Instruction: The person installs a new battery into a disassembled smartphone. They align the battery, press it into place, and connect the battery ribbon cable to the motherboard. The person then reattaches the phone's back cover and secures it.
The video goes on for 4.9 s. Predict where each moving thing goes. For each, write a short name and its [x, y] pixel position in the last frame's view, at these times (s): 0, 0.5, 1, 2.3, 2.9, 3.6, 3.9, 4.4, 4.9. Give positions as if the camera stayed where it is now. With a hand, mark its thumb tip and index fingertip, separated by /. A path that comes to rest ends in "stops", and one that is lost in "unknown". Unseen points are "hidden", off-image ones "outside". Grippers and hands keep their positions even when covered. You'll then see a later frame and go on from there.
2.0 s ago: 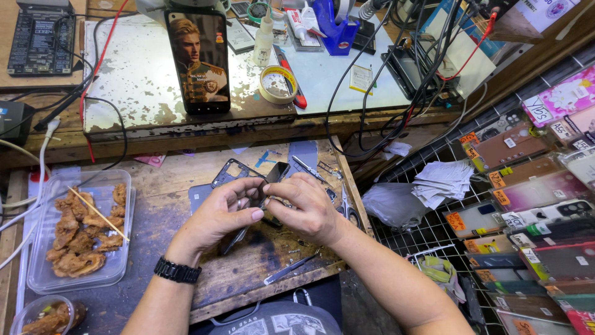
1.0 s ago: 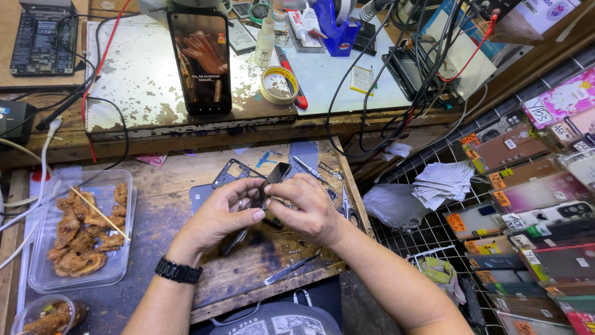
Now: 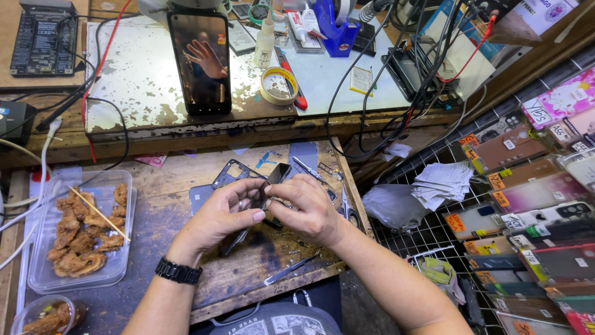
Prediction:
black smartphone with exposed battery and motherboard: [255, 205] [255, 205] [255, 205] [256, 205] [256, 205] [255, 205] [256, 196] [242, 181] [248, 184]
left hand: [261, 214]/[267, 185] [261, 214]/[267, 184] [261, 214]/[267, 184] [261, 214]/[268, 184] [262, 214]/[267, 184] [263, 213]/[267, 184] [262, 206]/[264, 177] [253, 187]/[241, 157] [261, 194]/[247, 158]
right hand: [274, 213]/[271, 202] [275, 213]/[270, 202] [275, 212]/[270, 202] [274, 213]/[270, 202] [276, 213]/[271, 202] [276, 212]/[270, 201] [273, 205]/[270, 196] [268, 175]/[261, 172] [266, 175]/[263, 175]

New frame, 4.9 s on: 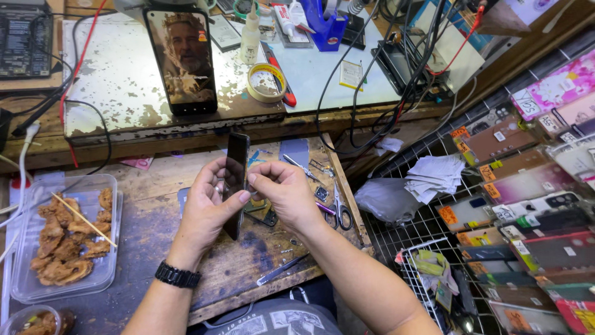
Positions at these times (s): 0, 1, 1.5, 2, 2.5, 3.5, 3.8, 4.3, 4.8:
black smartphone with exposed battery and motherboard: [235, 184] [235, 184] [236, 183] [235, 183] [236, 184] [232, 182] [230, 183] [239, 182] [257, 192]
left hand: [248, 195]/[233, 159] [253, 197]/[231, 158] [256, 196]/[229, 159] [255, 197]/[227, 158] [252, 194]/[233, 160] [252, 192]/[222, 159] [249, 191]/[221, 159] [257, 199]/[223, 160] [244, 224]/[209, 185]
right hand: [253, 175]/[251, 175] [253, 181]/[253, 181] [254, 180]/[254, 181] [253, 181]/[254, 180] [252, 180]/[252, 180] [263, 182]/[256, 179] [244, 215]/[246, 189] [251, 202]/[252, 189] [271, 206]/[272, 198]

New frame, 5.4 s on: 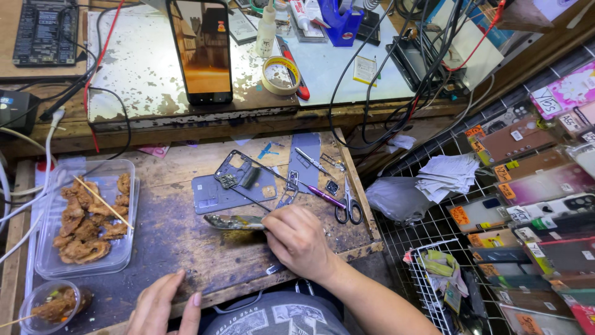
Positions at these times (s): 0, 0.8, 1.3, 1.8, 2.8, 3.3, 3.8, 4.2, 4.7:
black smartphone with exposed battery and motherboard: [251, 223] [244, 240] [244, 239] [239, 248] [230, 270] [230, 276] stops
left hand: [196, 293]/[180, 272] [190, 291]/[179, 273] [192, 291]/[181, 273] [181, 294]/[172, 277] [183, 293]/[172, 275] stops
right hand: [267, 231]/[266, 221] [259, 252]/[250, 239] [260, 252]/[251, 238] [258, 259]/[248, 246] [253, 276]/[239, 267] [251, 285]/[240, 275] [250, 288]/[238, 275] [248, 298]/[238, 278] [249, 299]/[239, 279]

